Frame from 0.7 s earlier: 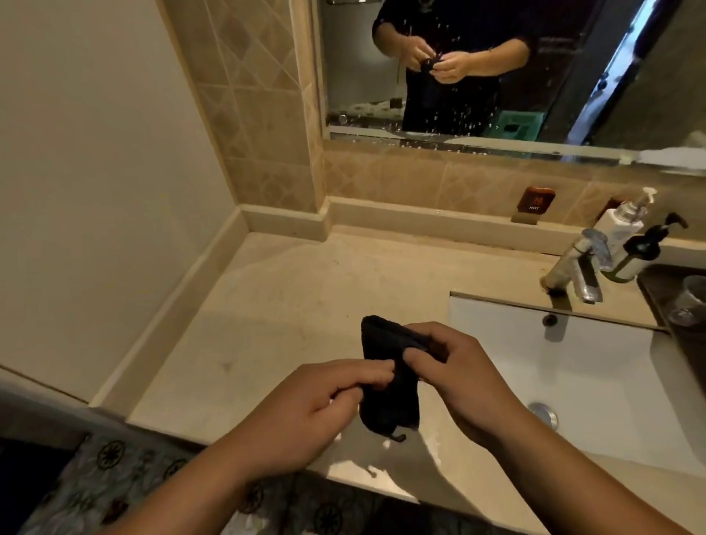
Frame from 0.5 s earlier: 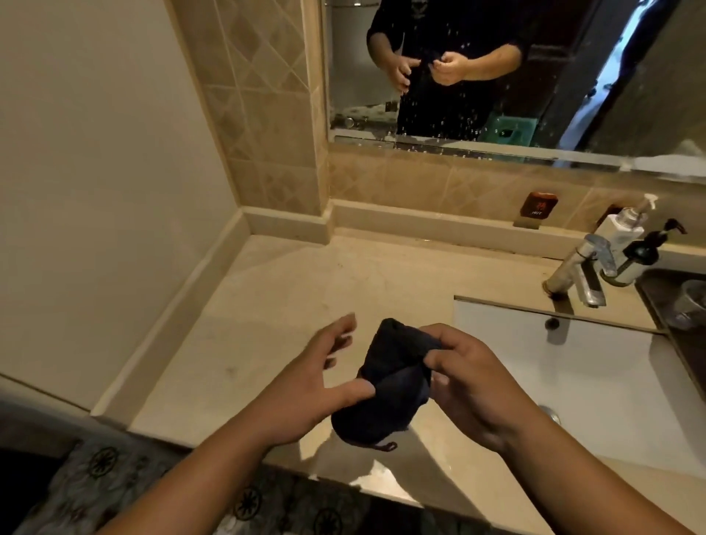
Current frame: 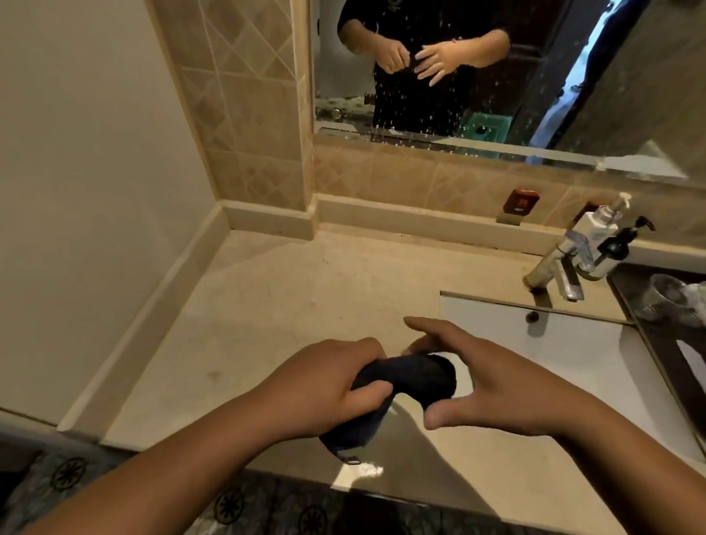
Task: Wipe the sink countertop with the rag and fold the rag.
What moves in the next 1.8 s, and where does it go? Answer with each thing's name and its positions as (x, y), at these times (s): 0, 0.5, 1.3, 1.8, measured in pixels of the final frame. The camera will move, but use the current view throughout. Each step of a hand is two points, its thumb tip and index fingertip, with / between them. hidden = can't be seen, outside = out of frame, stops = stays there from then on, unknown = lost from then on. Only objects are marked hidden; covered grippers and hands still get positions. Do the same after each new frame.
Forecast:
dark rag: (383, 395) (384, 379) (372, 416) (370, 416)
left hand: (392, 381)/(382, 378) (346, 376)/(348, 372) (360, 448)/(358, 401) (365, 433)/(360, 384)
right hand: (418, 415)/(399, 327) (415, 376)/(404, 372) (380, 437)/(387, 400) (371, 446)/(383, 399)

